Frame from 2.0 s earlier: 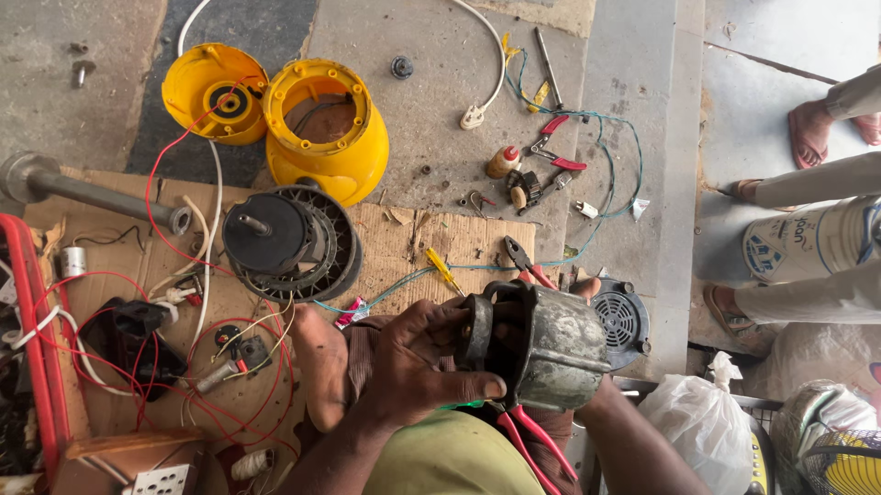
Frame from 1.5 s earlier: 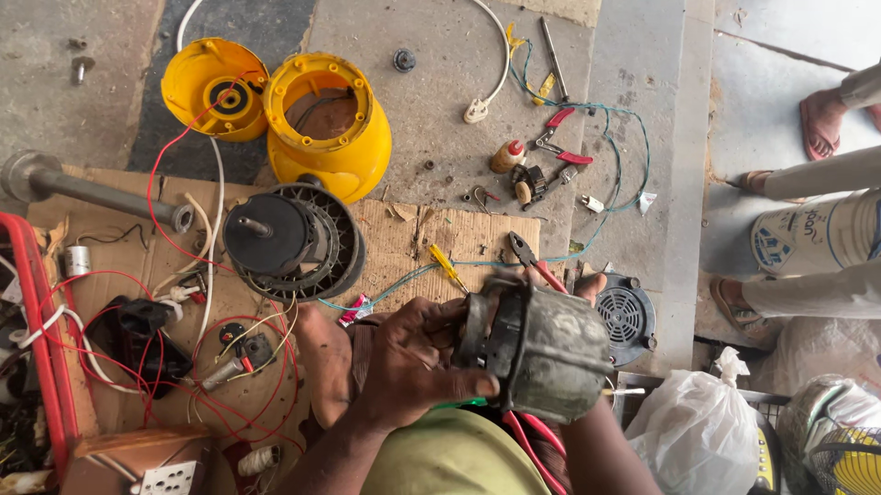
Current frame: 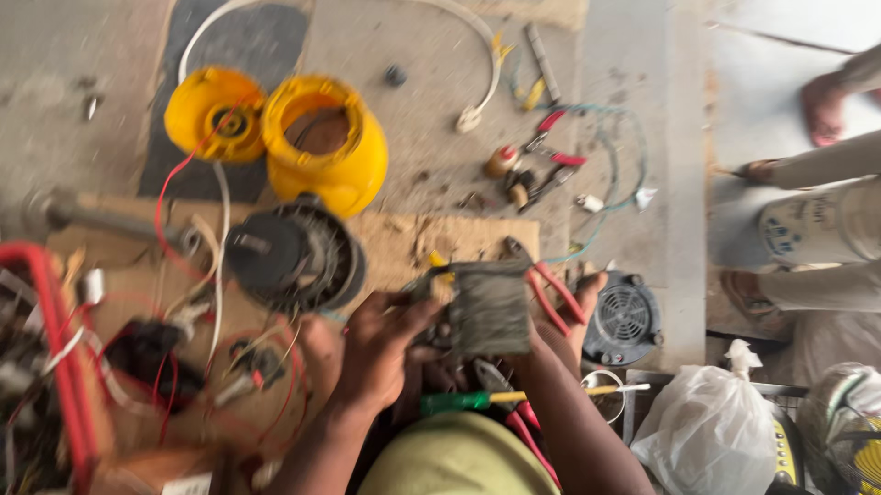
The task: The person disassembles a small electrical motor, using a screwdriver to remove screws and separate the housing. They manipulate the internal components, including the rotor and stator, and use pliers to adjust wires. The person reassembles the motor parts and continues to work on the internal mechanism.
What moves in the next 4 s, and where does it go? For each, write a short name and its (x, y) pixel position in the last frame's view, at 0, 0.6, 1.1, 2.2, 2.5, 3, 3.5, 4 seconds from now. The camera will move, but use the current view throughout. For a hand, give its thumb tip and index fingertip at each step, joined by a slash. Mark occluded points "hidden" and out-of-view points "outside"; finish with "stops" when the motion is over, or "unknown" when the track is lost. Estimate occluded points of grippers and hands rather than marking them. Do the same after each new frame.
grey metal motor housing: (475, 311) (469, 312) (466, 311) (515, 361) (514, 361) (517, 364) stops
left hand: (428, 305)/(420, 296) (420, 320)/(409, 302) (420, 317)/(409, 302) (478, 381)/(468, 326) (477, 383)/(474, 328) stops
right hand: (483, 284)/(466, 281) (538, 298)/(533, 288) (556, 294)/(540, 288) (555, 309)/(496, 315) (510, 329)/(481, 318) (536, 316)/(489, 314) (579, 298)/(481, 319) (563, 305)/(481, 318)

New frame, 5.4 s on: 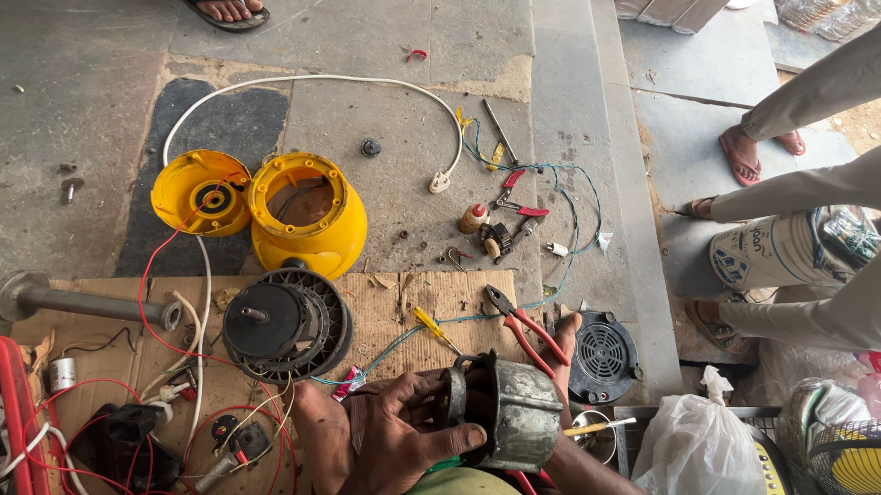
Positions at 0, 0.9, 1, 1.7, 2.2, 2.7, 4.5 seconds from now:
grey metal motor housing: (509, 411) (509, 412) (512, 413) (511, 412) (468, 369) (454, 356) (403, 355)
long green-handled screwdriver: hidden hidden hidden hidden (507, 448) (507, 448) (578, 294)
left hand: (473, 434)/(468, 379) (479, 435)/(472, 379) (477, 440)/(469, 382) (479, 438)/(475, 392) (437, 394)/(402, 345) (425, 385)/(425, 368) (385, 342)/(393, 335)
right hand: (549, 340)/(464, 364) (534, 350)/(467, 362) (530, 352)/(467, 363) (498, 368)/(463, 365) (558, 355)/(515, 345) (505, 327)/(489, 316) (627, 278)/(604, 262)

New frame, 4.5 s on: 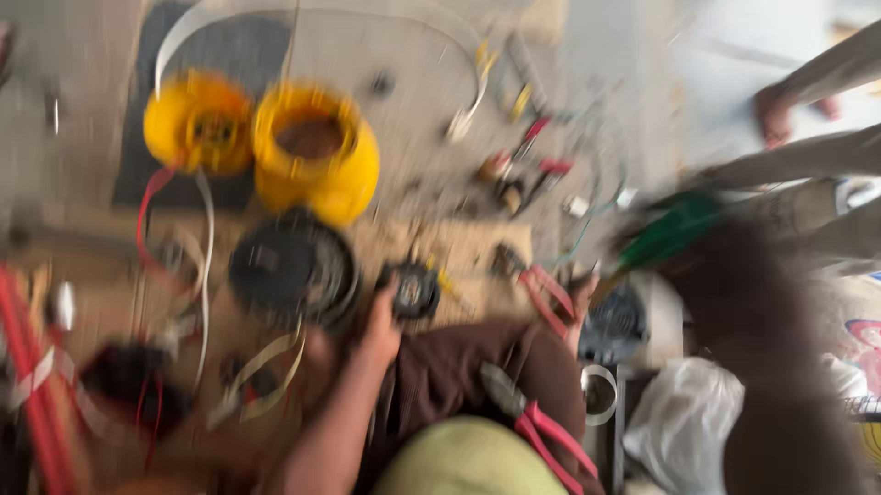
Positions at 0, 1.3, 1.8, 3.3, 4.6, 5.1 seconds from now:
long green-handled screwdriver: (636, 256) (462, 233) (429, 252) (409, 254) (391, 248) (414, 242)
left hand: (394, 275)/(402, 269) (414, 264)/(400, 285) stops
right hand: (702, 245)/(674, 223) (475, 234)/(524, 182) (461, 258)/(473, 208) (446, 258)/(450, 204) (444, 266)/(436, 213) (446, 244)/(463, 188)

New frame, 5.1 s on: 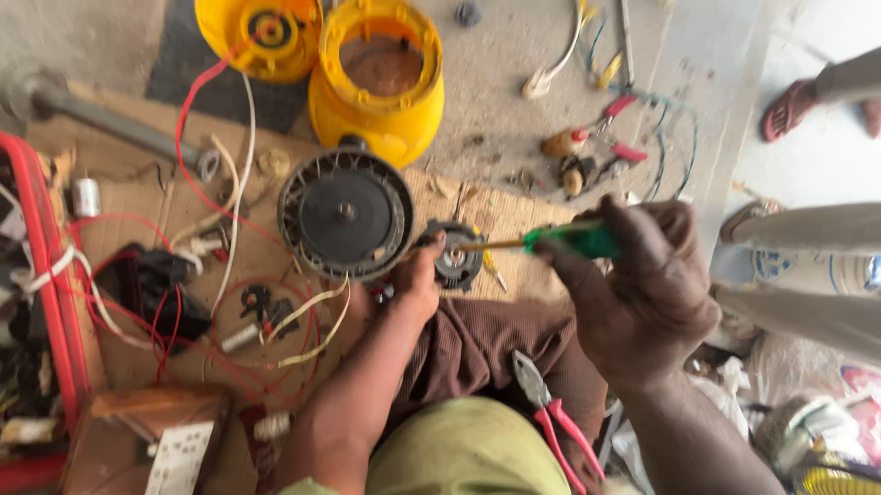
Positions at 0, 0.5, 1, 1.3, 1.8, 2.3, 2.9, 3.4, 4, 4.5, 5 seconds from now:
grey metal motor housing: (450, 254) (448, 253) (452, 253) (452, 256) (458, 253) (458, 238) (457, 216) (451, 216) (454, 216) (455, 199) (453, 217)
long green-handled screwdriver: (526, 242) (504, 246) (522, 248) (515, 247) (552, 244) (604, 338) (572, 364) (569, 359) (563, 356) (562, 350) (549, 362)
left hand: (441, 233)/(438, 235) (439, 235)/(435, 233) (439, 239)/(440, 235) (442, 235)/(441, 232) (460, 247)/(448, 252) (462, 257)/(454, 245) (472, 244)/(468, 229) (461, 246)/(464, 233) (469, 246)/(464, 236) (468, 238)/(457, 230) (473, 247)/(457, 238)
right hand: (550, 247)/(605, 193) (541, 274)/(555, 227) (552, 252)/(593, 208) (566, 259)/(604, 210) (603, 244)/(644, 202) (663, 379)/(666, 351) (608, 427)/(610, 396) (608, 427)/(608, 396) (604, 430)/(597, 397) (599, 422)/(592, 393) (587, 430)/(587, 393)

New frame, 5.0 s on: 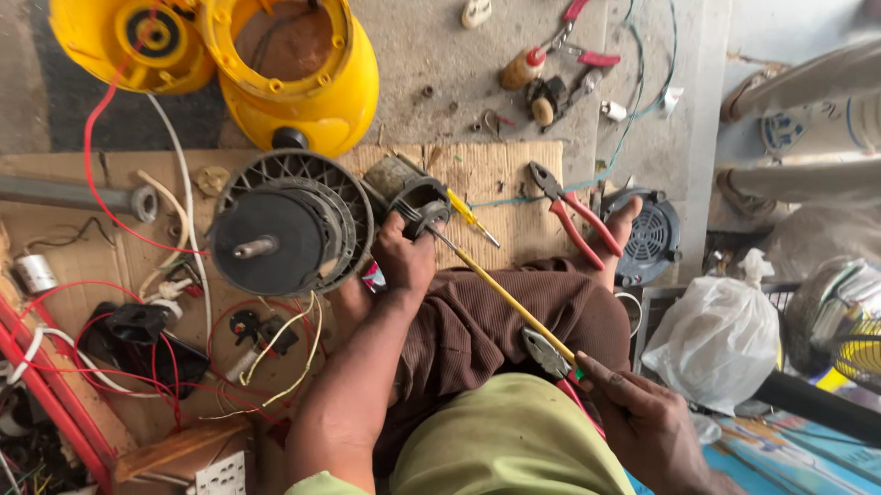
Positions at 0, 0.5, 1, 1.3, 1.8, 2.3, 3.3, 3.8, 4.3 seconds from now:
long green-handled screwdriver: (541, 327) (539, 336) (536, 343) (534, 338) (534, 337) (533, 342) (523, 342) stops
left hand: (439, 219)/(420, 214) (432, 227)/(413, 218) (429, 221)/(410, 217) (431, 228)/(411, 224) (434, 227)/(411, 222) (425, 234)/(404, 232) (426, 227)/(405, 217) (419, 234)/(400, 227) (423, 230)/(402, 225)
right hand: (594, 388)/(587, 351) (589, 391)/(583, 359) (592, 371)/(565, 363) (571, 402)/(567, 365) (585, 388)/(566, 362) (582, 380)/(564, 377) (573, 387)/(554, 364) (570, 381)/(552, 381) (564, 397)/(563, 368)

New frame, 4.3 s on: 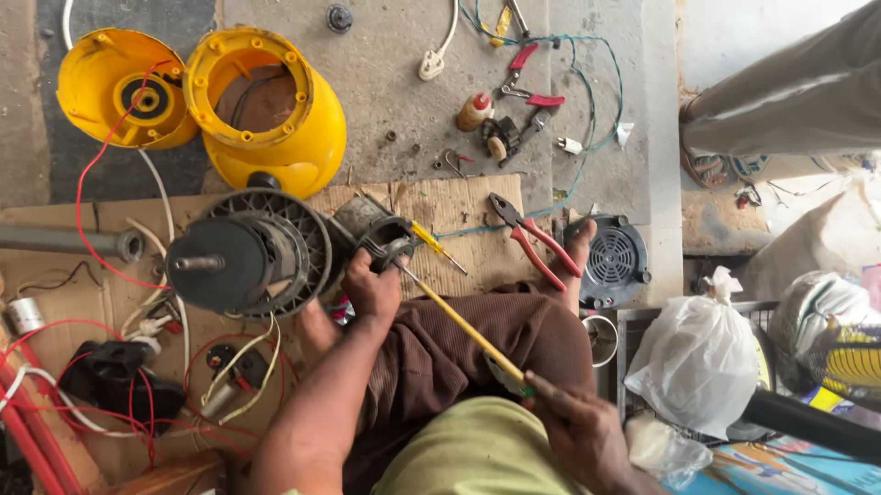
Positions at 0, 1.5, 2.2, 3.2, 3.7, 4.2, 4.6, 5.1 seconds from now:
right hand: (541, 408)/(539, 378) (549, 414)/(549, 382) (539, 410)/(530, 381) (552, 384)/(528, 378) (529, 403)/(527, 379) (538, 410)/(532, 386) (542, 385)/(528, 389) (544, 397)/(541, 371)

